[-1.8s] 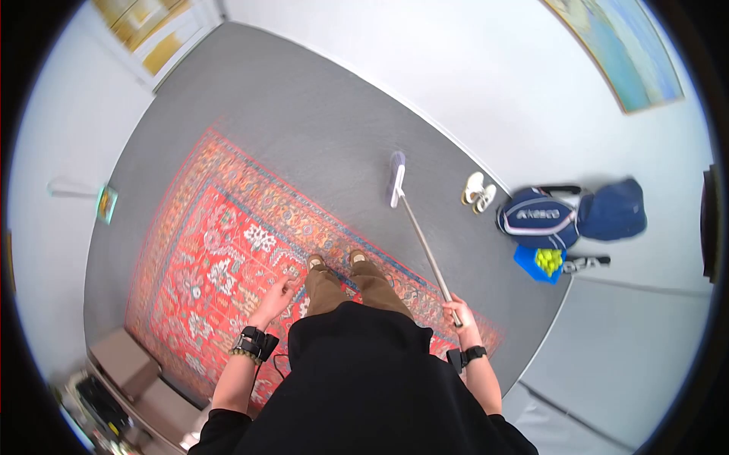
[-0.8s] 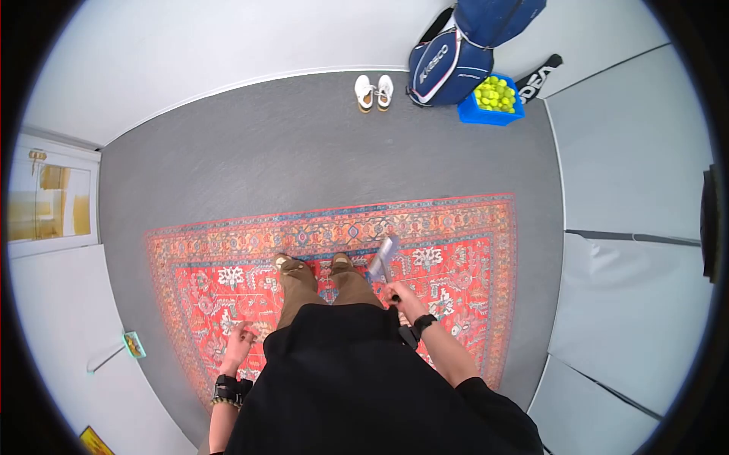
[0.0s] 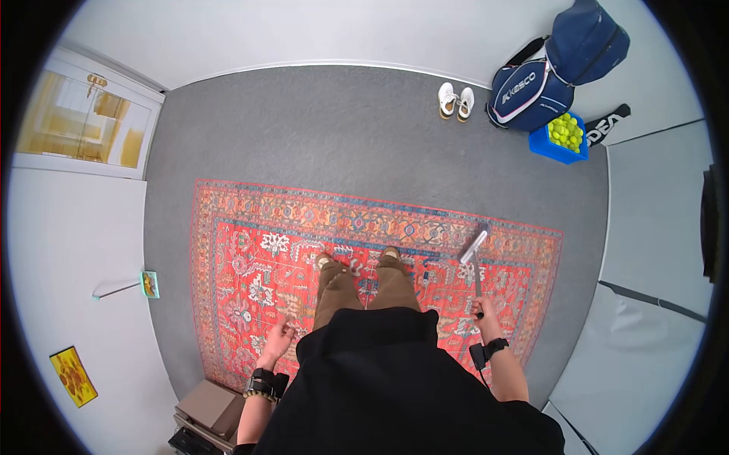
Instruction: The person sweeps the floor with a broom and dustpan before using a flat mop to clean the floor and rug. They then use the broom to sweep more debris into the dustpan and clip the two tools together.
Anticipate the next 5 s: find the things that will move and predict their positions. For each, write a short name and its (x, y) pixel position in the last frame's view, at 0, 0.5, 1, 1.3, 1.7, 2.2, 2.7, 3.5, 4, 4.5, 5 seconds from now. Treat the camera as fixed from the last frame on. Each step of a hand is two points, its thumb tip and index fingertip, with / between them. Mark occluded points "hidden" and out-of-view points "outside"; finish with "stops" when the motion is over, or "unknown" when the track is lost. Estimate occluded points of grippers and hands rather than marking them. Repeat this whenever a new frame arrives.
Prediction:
white broom with metal handle: (474, 248) (349, 270) (233, 215) (300, 260) (320, 295) (218, 212) (307, 212) (246, 134) (251, 128) (159, 160) (204, 127)
left hand: (291, 329)/(292, 319) (233, 355)/(231, 345) (236, 368)/(234, 361) (230, 354)/(230, 347) (219, 354)/(218, 346) (234, 374)/(232, 366) (221, 335)/(221, 327) (194, 282)/(197, 276) (183, 262)/(185, 258) (162, 281)/(159, 278) (152, 260)/(152, 257)
right hand: (473, 298)/(478, 302) (350, 278)/(352, 284) (281, 265)/(284, 266) (332, 301)/(333, 305) (335, 301)/(338, 302) (267, 244)/(271, 246) (338, 257)/(341, 259) (250, 164)/(251, 163) (259, 158)/(259, 156) (180, 161)/(182, 157) (212, 137)/(212, 134)

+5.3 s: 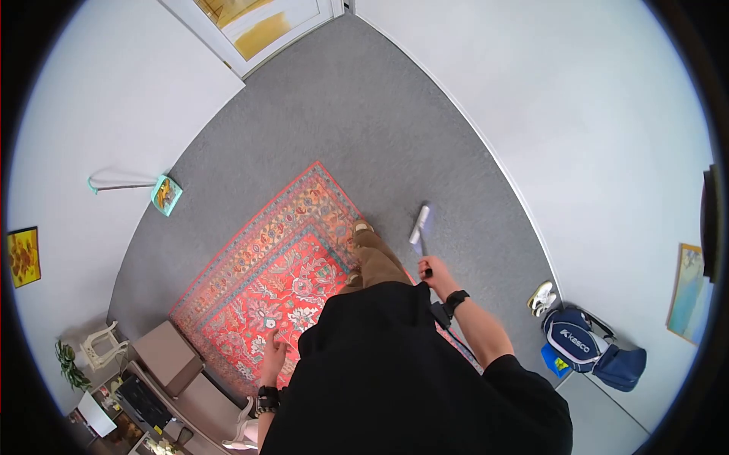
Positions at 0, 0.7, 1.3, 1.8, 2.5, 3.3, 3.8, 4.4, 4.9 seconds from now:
white broom with metal handle: (419, 226) (477, 190) (362, 146) (361, 138) (456, 231) (533, 237) (424, 160) (348, 194) (327, 191)
left hand: (283, 344)/(277, 330) (268, 313)/(262, 298) (263, 305)/(258, 292) (240, 315)/(237, 305) (261, 243)/(265, 233) (328, 328)/(326, 319) (324, 358)/(322, 351) (246, 326)/(248, 319) (179, 270)/(182, 266)
right hand: (422, 260)/(426, 263) (479, 232)/(485, 234) (401, 208)/(403, 207) (390, 205)/(393, 206) (449, 306)/(449, 310) (521, 257)/(522, 260) (400, 214)/(408, 213) (390, 230)/(398, 234) (343, 206)/(351, 203)

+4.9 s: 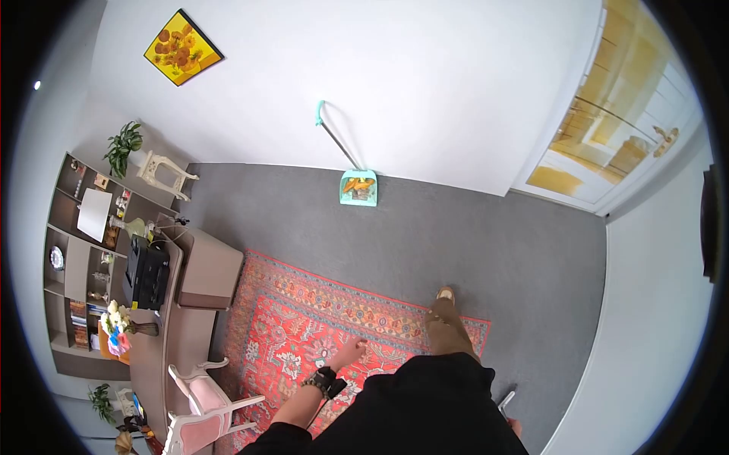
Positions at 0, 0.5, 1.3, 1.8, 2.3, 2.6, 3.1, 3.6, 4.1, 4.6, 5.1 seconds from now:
white broom with metal handle: (506, 402) (503, 344) (424, 293) (423, 344) (472, 405) (503, 414) (527, 432) outside (522, 443) (552, 422) (558, 429)
mint green long-handled dustpan: (358, 187) (358, 187) (352, 141) (364, 165) (450, 218) (541, 267) (598, 329) (591, 389) (584, 395) (592, 381) (595, 376)
left hand: (365, 348)/(366, 341) (325, 180)/(323, 166) (318, 123)/(318, 123) (330, 114)/(330, 112) (439, 133)/(434, 128) (528, 196)/(527, 185) (603, 287)/(605, 281) (605, 360)/(609, 355) (591, 374)/(595, 368) (596, 359)/(598, 353) (595, 359)/(597, 353)
right hand: (505, 422)/(508, 423) (501, 371)/(509, 367) (398, 354)/(394, 352) (360, 380)/(356, 380) (407, 414)/(404, 414) (443, 422)/(441, 421) (482, 435)/(479, 435) outside (490, 430)/(489, 433) (508, 432)/(507, 431) (514, 442)/(511, 442)

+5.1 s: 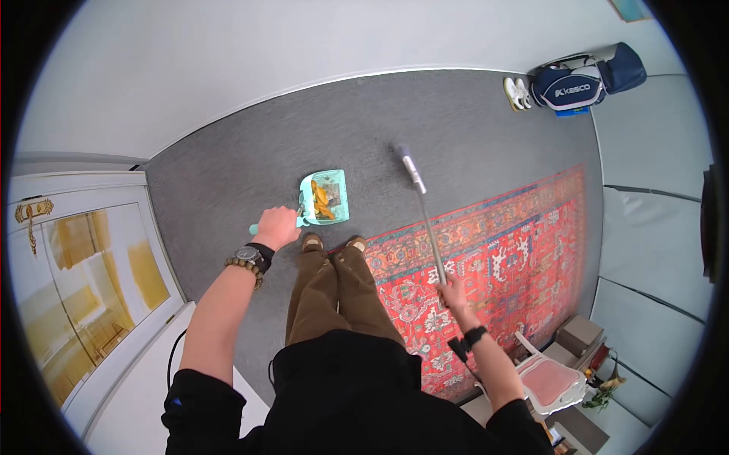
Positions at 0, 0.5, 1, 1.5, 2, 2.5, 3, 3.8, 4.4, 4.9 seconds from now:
white broom with metal handle: (416, 179) (366, 189) (353, 188) (353, 208) (443, 223) (403, 247) (282, 290) (262, 308) (274, 233) (218, 329)
mint green long-handled dustpan: (322, 198) (321, 198) (316, 199) (321, 202) (334, 231) (287, 288) (258, 311) (229, 333) (223, 342) (225, 342)
left hand: (297, 229)/(288, 225) (297, 231)/(289, 228) (294, 230)/(290, 225) (299, 231)/(291, 226) (286, 284)/(278, 279) (250, 337)/(245, 334) (241, 346)/(237, 343) (223, 376)/(220, 375) (231, 388)/(228, 386) (241, 390)/(238, 388)
right hand: (438, 287)/(438, 277) (415, 310)/(412, 298) (401, 316)/(402, 308) (383, 311)/(381, 304) (453, 308)/(453, 303) (411, 318)/(413, 316) (366, 383)/(363, 364) (333, 369)/(331, 358) (335, 288)/(336, 287) (313, 361)/(309, 342)

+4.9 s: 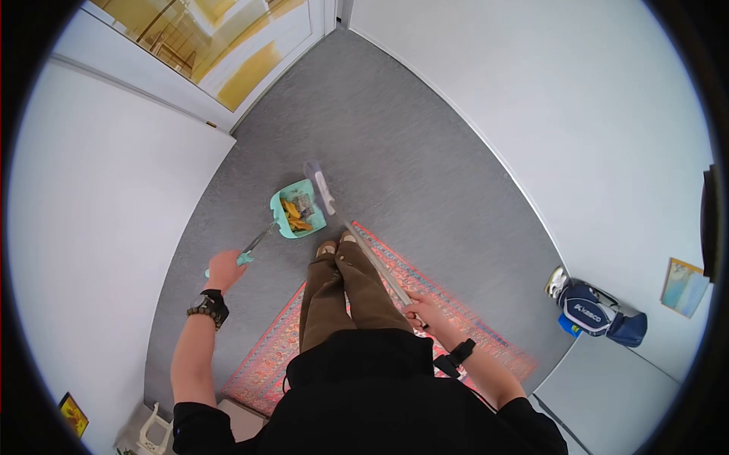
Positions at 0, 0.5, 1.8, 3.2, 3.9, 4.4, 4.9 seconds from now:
white broom with metal handle: (326, 195) (457, 162) (280, 153) (168, 178) (171, 170) (149, 174) (119, 199)
mint green long-handled dustpan: (296, 210) (281, 225) (263, 228) (220, 221) (219, 198) stops
left hand: (242, 264)/(238, 258) (231, 294)/(226, 291) (218, 285)/(216, 289) (157, 227)/(155, 225) (153, 187)/(154, 190) (158, 204)/(157, 199) (159, 195)/(171, 196)
right hand: (406, 311)/(403, 292) (455, 211)/(455, 211) (333, 182)/(336, 180) (196, 169)/(198, 171) (190, 181)/(191, 184) (157, 174)/(159, 178) (118, 175)/(121, 185)

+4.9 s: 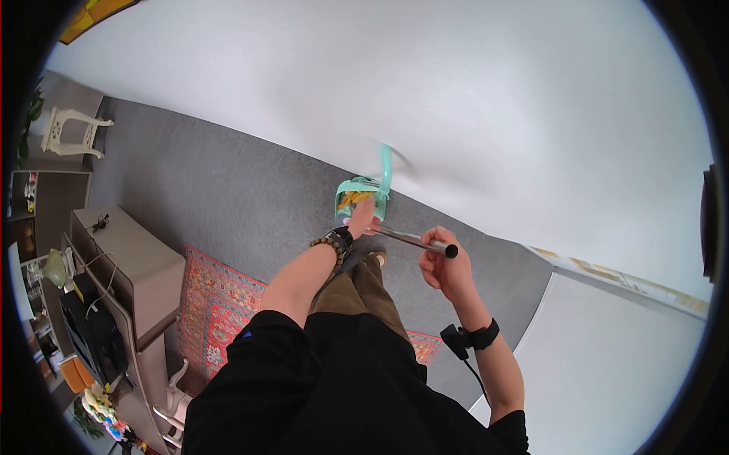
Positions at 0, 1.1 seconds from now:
white broom with metal handle: (393, 233) (373, 201)
left hand: (374, 197)/(374, 203) (380, 182)/(388, 196)
right hand: (444, 228)/(427, 244) (419, 201)/(406, 215)

